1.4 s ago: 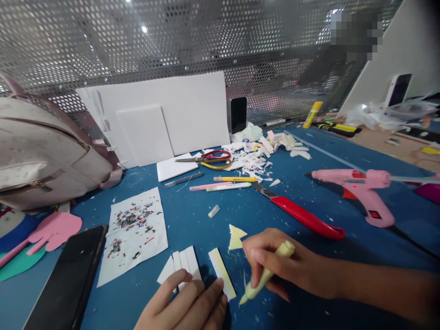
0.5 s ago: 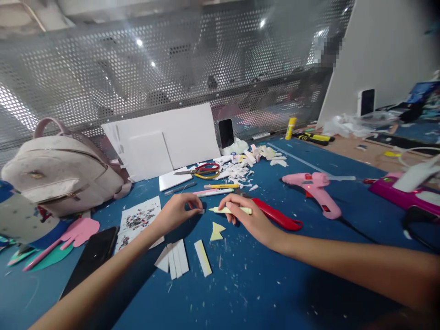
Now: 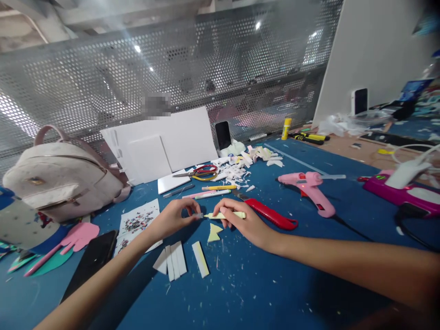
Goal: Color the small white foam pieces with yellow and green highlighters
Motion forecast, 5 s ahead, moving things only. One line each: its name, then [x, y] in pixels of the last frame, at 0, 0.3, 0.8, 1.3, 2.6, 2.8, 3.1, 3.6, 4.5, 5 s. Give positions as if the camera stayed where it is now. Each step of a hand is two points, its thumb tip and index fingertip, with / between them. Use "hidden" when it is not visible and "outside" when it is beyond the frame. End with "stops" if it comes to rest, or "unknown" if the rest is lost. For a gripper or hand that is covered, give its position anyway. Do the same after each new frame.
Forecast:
yellow highlighter: [225, 215] [226, 217] [229, 230] [210, 195] [213, 203] stops
clear cap of yellow highlighter: [199, 216] [204, 217] [207, 229] [193, 198] hidden hidden hidden [196, 208] stops
white highlighter with green end: [215, 193] [215, 193] [215, 193] hidden [234, 203] [233, 206] [234, 204] [238, 226] [234, 251] [235, 257]
clear greenish highlighter cap: hidden hidden hidden hidden hidden hidden [212, 209] [191, 214] stops
left hand: [204, 216]/[199, 216] [205, 216]/[204, 219] [206, 231]/[203, 243] [194, 202]/[195, 204] [224, 214]/[231, 213] [226, 213]/[234, 219] [211, 217]/[213, 210] [201, 262]/[193, 233] unknown
right hand: [220, 207]/[216, 217] [219, 209]/[214, 218] [221, 225]/[228, 242] [227, 201]/[226, 198] [223, 202]/[220, 202] [224, 201]/[214, 204] [227, 199]/[212, 202] [224, 212]/[229, 244] [213, 241]/[225, 247] [216, 246]/[228, 249]

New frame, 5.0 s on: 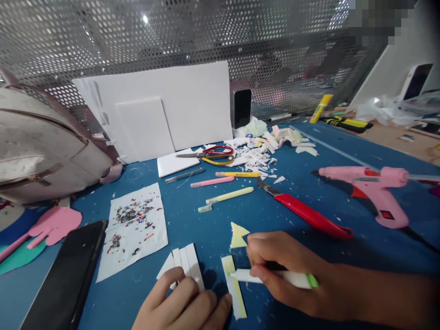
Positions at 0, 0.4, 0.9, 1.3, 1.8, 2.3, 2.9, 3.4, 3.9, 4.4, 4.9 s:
white highlighter with green end: [275, 278] [278, 286] [283, 295] [286, 303] [272, 265] [276, 277] [271, 265] [278, 284] [282, 290] [290, 314] [265, 266]
right hand: [255, 268]/[278, 278] [259, 279]/[283, 284] [262, 287]/[288, 290] [265, 299]/[291, 297] [253, 250]/[272, 267] [254, 269]/[277, 277] [251, 251]/[273, 269] [257, 277]/[282, 283] [261, 283]/[283, 291] [267, 300]/[292, 303] [246, 259]/[264, 270]

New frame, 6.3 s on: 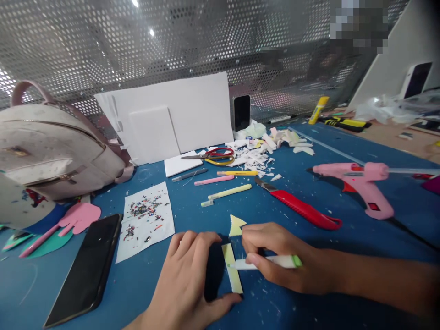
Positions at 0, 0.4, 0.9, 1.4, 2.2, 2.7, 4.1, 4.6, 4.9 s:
white highlighter with green end: [265, 263] [264, 257] [265, 268] [270, 270] [272, 279] [271, 281] [270, 242] [265, 242] [261, 247]
right hand: [249, 258]/[265, 263] [248, 251]/[263, 259] [250, 266]/[264, 272] [251, 265]/[267, 271] [254, 271]/[273, 280] [254, 280]/[274, 284] [254, 226]/[263, 245] [247, 228]/[260, 245] [245, 235]/[257, 248]

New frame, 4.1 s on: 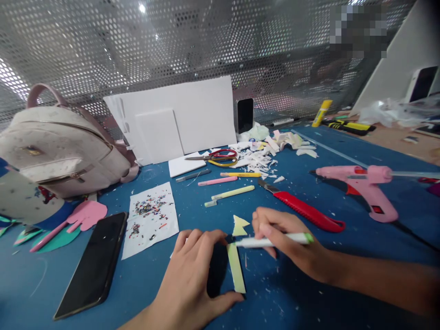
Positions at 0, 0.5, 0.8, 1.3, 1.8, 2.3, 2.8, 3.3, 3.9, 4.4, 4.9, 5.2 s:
white highlighter with green end: [274, 241] [268, 242] [265, 246] [265, 249] [265, 251] [266, 246] [268, 246] [265, 245] [268, 265] [271, 274] [273, 231] [276, 221]
yellow-green colored foam strip: [236, 268] [235, 268] [235, 268] [235, 267] [235, 267] [235, 267] [235, 267] [234, 267] [234, 267] [234, 266] [234, 266] [228, 254]
left hand: [243, 293]/[228, 241] [242, 294]/[227, 238] [244, 295]/[226, 235] [245, 295]/[226, 234] [244, 296]/[225, 236] [244, 299]/[225, 237] [244, 299]/[225, 237] [245, 298]/[224, 237] [243, 297]/[225, 237] [245, 299]/[225, 236] [246, 297]/[227, 238] [231, 274]/[217, 228]
right hand: [258, 225]/[266, 245] [251, 227]/[264, 245] [249, 234]/[261, 247] [249, 238]/[261, 250] [248, 240]/[262, 252] [250, 232]/[265, 249] [251, 232]/[265, 249] [248, 231]/[262, 247] [252, 258]/[266, 266] [254, 269]/[269, 276] [260, 214]/[265, 233] [265, 201]/[271, 222]

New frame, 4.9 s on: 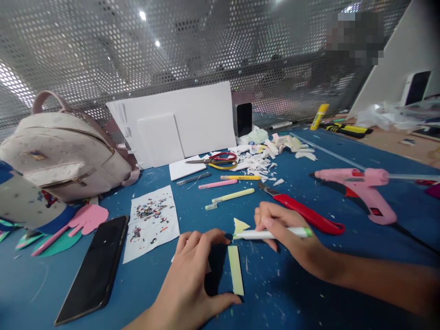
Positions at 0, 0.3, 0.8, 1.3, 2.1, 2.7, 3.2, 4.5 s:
white highlighter with green end: [273, 234] [276, 224] [281, 228] [289, 233] [261, 246] [264, 238] [261, 247] [265, 239]
yellow-green colored foam strip: [235, 270] [229, 257] [227, 255] [234, 269] [239, 283] stops
left hand: [247, 300]/[228, 240] [232, 278]/[218, 231] [228, 270]/[216, 225] [239, 293]/[223, 227] [244, 312]/[230, 232] [246, 318]/[231, 233] [247, 322]/[232, 235] [245, 318]/[230, 229]
right hand: [260, 216]/[265, 235] [265, 203]/[271, 224] [270, 209]/[262, 222] [261, 234]/[250, 238] [242, 258]/[246, 264] [247, 248]/[249, 256] [244, 256]/[248, 264] [246, 252]/[249, 260]

